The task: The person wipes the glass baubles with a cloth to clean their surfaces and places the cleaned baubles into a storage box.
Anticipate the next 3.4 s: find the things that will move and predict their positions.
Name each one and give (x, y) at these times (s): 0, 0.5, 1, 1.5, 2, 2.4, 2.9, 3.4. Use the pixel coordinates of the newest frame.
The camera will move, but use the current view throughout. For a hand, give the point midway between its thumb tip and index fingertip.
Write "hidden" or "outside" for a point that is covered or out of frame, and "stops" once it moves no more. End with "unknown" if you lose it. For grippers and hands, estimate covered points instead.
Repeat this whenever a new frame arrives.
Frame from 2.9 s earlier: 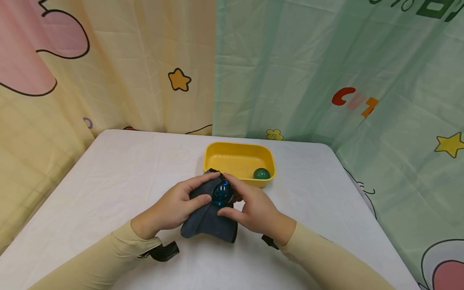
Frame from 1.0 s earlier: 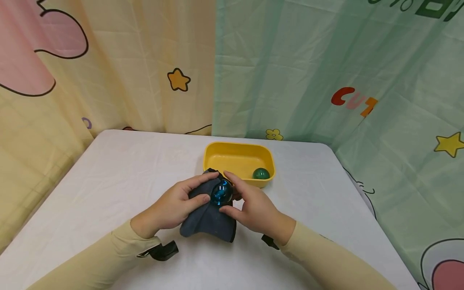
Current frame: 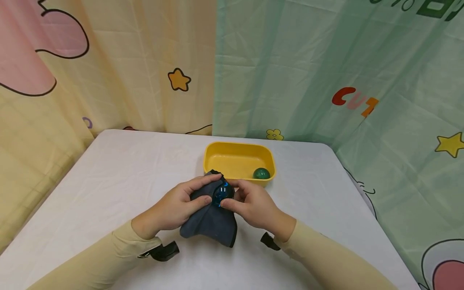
blue glass bauble: (223, 193) (221, 194) (222, 195) (222, 191) (237, 170) (243, 161) (241, 163) (241, 169)
dark grey cleaning cloth: (208, 214) (208, 214) (207, 213) (202, 209) (163, 185) (161, 184) (165, 209) (163, 208)
left hand: (216, 188) (214, 187) (214, 188) (207, 184) (172, 178) (160, 197) (175, 224) (171, 214)
right hand: (220, 197) (220, 194) (219, 195) (220, 193) (233, 174) (239, 164) (239, 163) (238, 169)

